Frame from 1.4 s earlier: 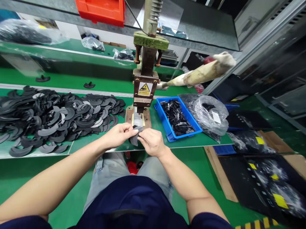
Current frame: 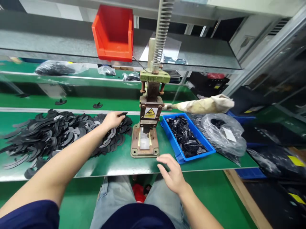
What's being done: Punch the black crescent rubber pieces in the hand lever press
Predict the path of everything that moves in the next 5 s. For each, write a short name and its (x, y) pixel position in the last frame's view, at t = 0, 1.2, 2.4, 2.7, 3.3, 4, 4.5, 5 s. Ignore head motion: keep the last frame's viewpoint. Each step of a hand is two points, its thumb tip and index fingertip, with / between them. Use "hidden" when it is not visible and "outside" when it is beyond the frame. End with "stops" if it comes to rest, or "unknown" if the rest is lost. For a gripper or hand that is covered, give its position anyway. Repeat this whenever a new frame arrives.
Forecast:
cloth-wrapped press lever: (203, 106) (203, 106) (203, 106) (203, 106) (180, 134) (172, 134) stops
black crescent rubber piece: (123, 114) (111, 108) stops
small black strip: hidden (189, 137) (149, 172) (143, 149) (142, 136) hidden hidden hidden
black crescent rubber piece: hidden hidden hidden hidden hidden hidden (88, 141) (122, 146)
left hand: (125, 116)/(124, 116) (131, 162)/(130, 166) (148, 176)/(152, 169) (138, 152)/(140, 150) (139, 137)/(143, 137) (92, 144)/(94, 138) (93, 143)/(90, 141) (123, 148)/(124, 147)
right hand: (160, 165)/(157, 160) (189, 142)/(187, 135) (157, 173)/(154, 168) (164, 158)/(165, 149) (175, 146)/(180, 149) (167, 163)/(171, 160) (166, 160)/(168, 162) (166, 160)/(168, 162)

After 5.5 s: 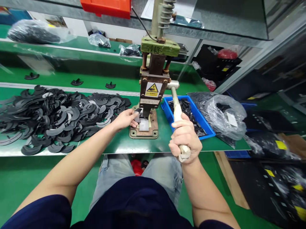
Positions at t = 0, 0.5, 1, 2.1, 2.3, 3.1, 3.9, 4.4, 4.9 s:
cloth-wrapped press lever: (178, 114) (179, 115) (176, 113) (178, 112) (176, 113) (177, 113) (177, 113) (182, 109) (228, 74)
black crescent rubber piece: (139, 112) (142, 114) (142, 115) (142, 118) (142, 118) (142, 118) (142, 118) (142, 118) (140, 123)
grey crescent rubber piece: hidden hidden hidden (26, 152) (15, 146) (137, 115) (137, 115) (137, 116) (130, 124)
left hand: (142, 113)/(134, 116) (145, 116)/(139, 116) (145, 117)/(144, 116) (20, 151)/(20, 158) (39, 137)/(36, 146) (139, 116)/(135, 118) (142, 117)/(136, 117) (142, 117)/(136, 119) (135, 123)/(127, 128)
right hand: (169, 144)/(171, 145) (170, 145)/(172, 145) (170, 143)/(172, 143) (167, 138)/(173, 141) (169, 139)/(172, 142) (170, 141)/(172, 143) (170, 141)/(172, 143) (180, 133)/(184, 126) (150, 129)/(152, 121)

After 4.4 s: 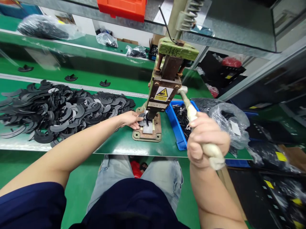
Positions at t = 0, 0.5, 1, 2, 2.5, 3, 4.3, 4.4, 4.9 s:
cloth-wrapped press lever: (194, 116) (246, 88) stops
small black strip: hidden (148, 128) (156, 143) hidden hidden hidden hidden hidden hidden
black crescent rubber piece: (147, 120) (146, 125) (152, 140) (147, 135) (126, 109) (129, 87) (121, 86) stops
grey crescent rubber piece: (142, 118) (136, 126) (144, 143) (143, 144) hidden hidden hidden hidden hidden
small black strip: hidden hidden hidden hidden hidden hidden (176, 143) (172, 145) (160, 149)
left hand: (146, 119)/(140, 121) (142, 126)/(133, 130) (152, 142)/(141, 145) (149, 139)/(137, 142) (131, 112)/(130, 114) (126, 89)/(127, 86) (171, 151)/(169, 142) (169, 150)/(168, 144) (157, 153)/(157, 149)
right hand: (191, 141)/(195, 134) (155, 133)/(158, 125) (148, 143)/(148, 142) (147, 147)/(145, 145) (161, 143)/(160, 136) (189, 140)/(186, 136) (181, 142)/(178, 139) (179, 144)/(176, 141) (165, 152)/(164, 148)

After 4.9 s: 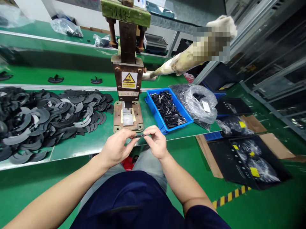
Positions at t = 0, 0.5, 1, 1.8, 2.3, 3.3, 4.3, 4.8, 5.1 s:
cloth-wrapped press lever: (189, 57) (189, 57) (165, 99) (155, 101) stops
small black strip: (140, 135) (121, 113) (127, 111) hidden hidden hidden hidden hidden hidden
black crescent rubber piece: hidden hidden hidden hidden hidden (78, 125) (124, 111) stops
left hand: (137, 140)/(136, 135) (119, 117)/(121, 114) (122, 114)/(127, 113) outside unknown
right hand: (145, 137)/(144, 134) (175, 106)/(173, 103) (159, 111)/(163, 114) (149, 125)/(158, 127) (149, 126)/(158, 126) (151, 126)/(155, 128) (152, 126)/(155, 128) (150, 127)/(158, 126) (150, 124)/(158, 126)

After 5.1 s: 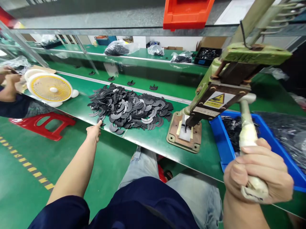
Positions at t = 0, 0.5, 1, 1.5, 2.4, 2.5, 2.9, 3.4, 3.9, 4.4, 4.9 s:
cloth-wrapped press lever: (248, 135) (254, 139) (254, 140) (254, 140) (253, 138) (268, 139) outside stops
black crescent rubber piece: (185, 126) (185, 126) (185, 126) (185, 126) (185, 126) (185, 126) (187, 128) (190, 150) (187, 151) (190, 148) (176, 133)
grey crescent rubber piece: (101, 120) (134, 124) (179, 124) (181, 124) (180, 124) (180, 125) (180, 127) (183, 145) (180, 145) (183, 153) (173, 139)
left hand: (104, 120)/(98, 126) (136, 129)/(132, 127) (184, 125)/(177, 126) (187, 125)/(180, 124) (185, 127)/(180, 125) (185, 127)/(180, 125) (186, 127)/(179, 127) (195, 148)/(181, 146) (189, 146)/(178, 142) (190, 148)/(174, 149) (180, 139)/(175, 140)
right hand: (232, 163)/(239, 170) (238, 167)/(242, 173) (238, 167)/(241, 173) (238, 169)/(242, 174) (245, 169)/(243, 175) (262, 168)/(267, 169) outside (184, 149)/(186, 147) (188, 154)/(186, 152) (188, 158)/(185, 154) (194, 157)/(195, 148)

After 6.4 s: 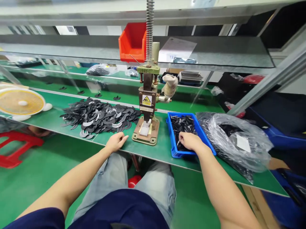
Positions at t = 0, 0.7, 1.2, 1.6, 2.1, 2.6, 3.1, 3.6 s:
cloth-wrapped press lever: (168, 88) (168, 88) (168, 88) (168, 88) (168, 88) (158, 110) (157, 115) (159, 116)
small black strip: hidden (187, 136) (147, 147) (134, 149) (137, 125) (146, 125) hidden hidden
left hand: (127, 137)/(123, 141) (127, 138)/(123, 142) (139, 152)/(141, 145) (131, 152)/(133, 148) (134, 127)/(136, 126) (141, 126)/(146, 126) (107, 127)/(104, 126) (83, 131)/(75, 136)
right hand: (179, 141)/(180, 141) (186, 137)/(187, 137) (150, 149)/(153, 147) (139, 152)/(141, 149) (157, 118)/(169, 104) (152, 117)/(156, 124) (153, 135)/(150, 132) (151, 136)/(155, 138)

